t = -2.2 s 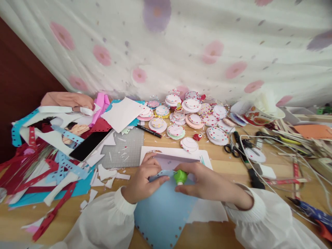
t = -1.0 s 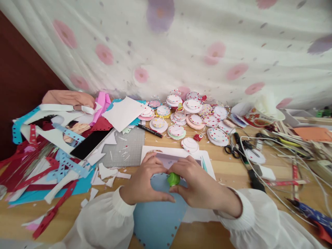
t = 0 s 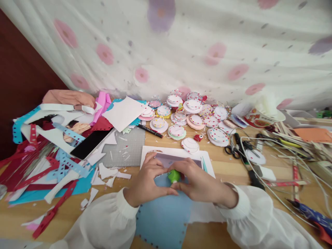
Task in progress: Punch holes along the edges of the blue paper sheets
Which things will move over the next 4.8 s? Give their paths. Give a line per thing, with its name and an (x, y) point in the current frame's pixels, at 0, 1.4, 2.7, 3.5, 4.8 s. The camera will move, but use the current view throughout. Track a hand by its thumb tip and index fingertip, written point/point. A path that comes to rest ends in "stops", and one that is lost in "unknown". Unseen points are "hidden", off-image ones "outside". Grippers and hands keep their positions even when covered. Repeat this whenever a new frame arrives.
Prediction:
light blue paper sheet with punched edges: (162, 211) (161, 231) (190, 248) hidden (182, 216)
small green craft punch: (174, 177) (197, 181) outside hidden (170, 159)
shallow pale pink box: (175, 167) (175, 167) (176, 173) (171, 170) (172, 170)
left hand: (177, 195)/(173, 173) (163, 189)/(164, 184) (161, 193)/(165, 191) (155, 194)/(163, 197) (172, 161)/(167, 154)
right hand: (173, 185)/(170, 177) (205, 178)/(190, 179) outside/(220, 244) unknown

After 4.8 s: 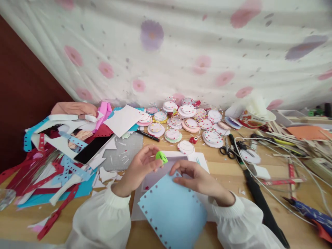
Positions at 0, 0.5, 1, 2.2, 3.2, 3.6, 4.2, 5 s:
light blue paper sheet with punched edges: (173, 210) (181, 195) (182, 191) (184, 187) (187, 185) (182, 185) (188, 184) (189, 185)
small green craft punch: (161, 158) (161, 164) (160, 165) (163, 169) (161, 165) (162, 166) (167, 171) (166, 173)
left hand: (163, 160)/(159, 154) (161, 155)/(164, 166) (163, 164)/(163, 167) (168, 172)/(167, 170) (161, 161)/(164, 168) (166, 165)/(167, 166) (171, 182)/(171, 165) (172, 182)/(169, 167)
right hand: (173, 179)/(170, 174) (176, 169)/(180, 170) (178, 165)/(180, 168) (178, 162)/(180, 165) (184, 157)/(188, 160) (177, 159)/(179, 162) (182, 161)/(181, 165) (179, 160)/(178, 163)

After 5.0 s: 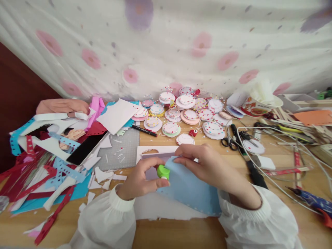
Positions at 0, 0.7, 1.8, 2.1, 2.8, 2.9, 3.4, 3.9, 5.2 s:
light blue paper sheet with punched edges: (189, 187) (189, 185) (187, 191) (186, 194) (185, 192) (185, 194) (182, 199) (184, 195) (186, 233)
small green craft punch: (163, 173) (164, 176) (163, 173) (162, 171) (161, 169) (163, 170) (162, 169) (164, 170) (164, 180)
left hand: (169, 183)/(166, 165) (170, 185)/(167, 167) (167, 183)/(164, 165) (167, 182)/(165, 166) (167, 177)/(165, 163) (167, 177)/(165, 164) (167, 175)/(166, 164) (170, 180)/(168, 167) (167, 189)/(169, 168)
right hand: (177, 159)/(176, 162) (175, 166)/(175, 163) (178, 173)/(184, 180) (177, 173)/(182, 181) (175, 186)/(171, 169) (170, 190)/(169, 163) (163, 183)/(153, 166) (168, 192)/(150, 158) (171, 190)/(165, 179)

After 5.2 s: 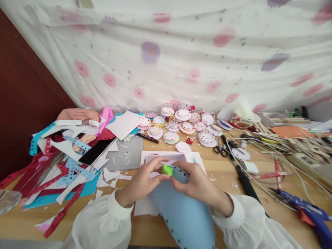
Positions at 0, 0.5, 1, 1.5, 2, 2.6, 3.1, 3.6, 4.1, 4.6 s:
light blue paper sheet with punched edges: (184, 209) (181, 198) (177, 198) (181, 204) (177, 211) (177, 211) (176, 209) (176, 204) (176, 201) (181, 197)
small green craft punch: (167, 170) (164, 169) (165, 172) (167, 176) (165, 182) (165, 182) (164, 180) (164, 177) (166, 173) (163, 169)
left hand: (170, 176)/(171, 162) (167, 173)/(167, 166) (167, 178)/(166, 169) (172, 184)/(171, 175) (167, 188)/(168, 180) (171, 189)/(171, 178) (169, 186)/(169, 182) (169, 181)/(169, 178) (167, 179)/(171, 174) (168, 172)/(168, 169)
right hand: (173, 178)/(168, 171) (170, 175)/(165, 171) (172, 172)/(173, 169) (175, 175)/(176, 173) (171, 183)/(173, 181) (172, 181)/(173, 178) (170, 182)/(173, 177) (171, 183)/(170, 174) (163, 181)/(158, 172) (171, 180)/(164, 164)

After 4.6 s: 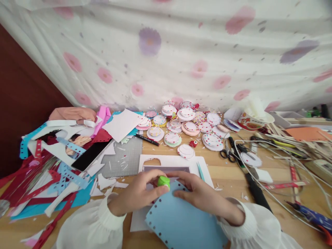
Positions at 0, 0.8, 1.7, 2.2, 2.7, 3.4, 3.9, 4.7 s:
light blue paper sheet with punched edges: (184, 219) (156, 221) (156, 209) (157, 214) (157, 215) (155, 220) stops
small green craft punch: (163, 183) (177, 177) (182, 177) (181, 172) (175, 181) (175, 191) (175, 189) (173, 193)
left hand: (168, 188)/(169, 181) (158, 189)/(159, 184) (161, 176)/(159, 165) (161, 178)/(163, 178) (162, 181)/(164, 181) (162, 187)/(164, 188) (162, 186)/(164, 187) (162, 183)/(163, 184)
right hand: (172, 196)/(164, 175) (176, 182)/(180, 174) (178, 181)/(181, 169) (181, 172)/(175, 165) (170, 190)/(171, 181) (175, 188)/(174, 188) (170, 201)/(172, 190) (170, 206)/(165, 188)

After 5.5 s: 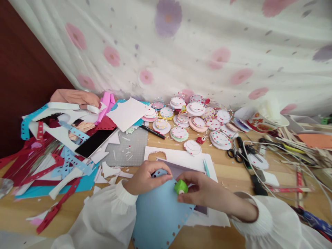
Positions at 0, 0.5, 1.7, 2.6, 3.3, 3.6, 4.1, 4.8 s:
light blue paper sheet with punched edges: (162, 211) (162, 211) (159, 216) (162, 235) (163, 230) (162, 233) (157, 234) (158, 233)
small green craft punch: (181, 187) (182, 189) (181, 188) (180, 192) (188, 186) (190, 179) (184, 193) (186, 191)
left hand: (171, 176)/(171, 177) (171, 177)/(172, 177) (172, 180)/(174, 172) (188, 216)/(177, 195) (176, 195)/(180, 183) (173, 191)/(172, 192) (174, 189)/(175, 191) (175, 187)/(175, 190)
right hand: (177, 198)/(179, 192) (177, 202)/(180, 193) (177, 195)/(179, 191) (183, 203)/(177, 196) (186, 194)/(180, 186) (190, 185)/(181, 180) (184, 209)/(175, 184) (182, 206)/(180, 192)

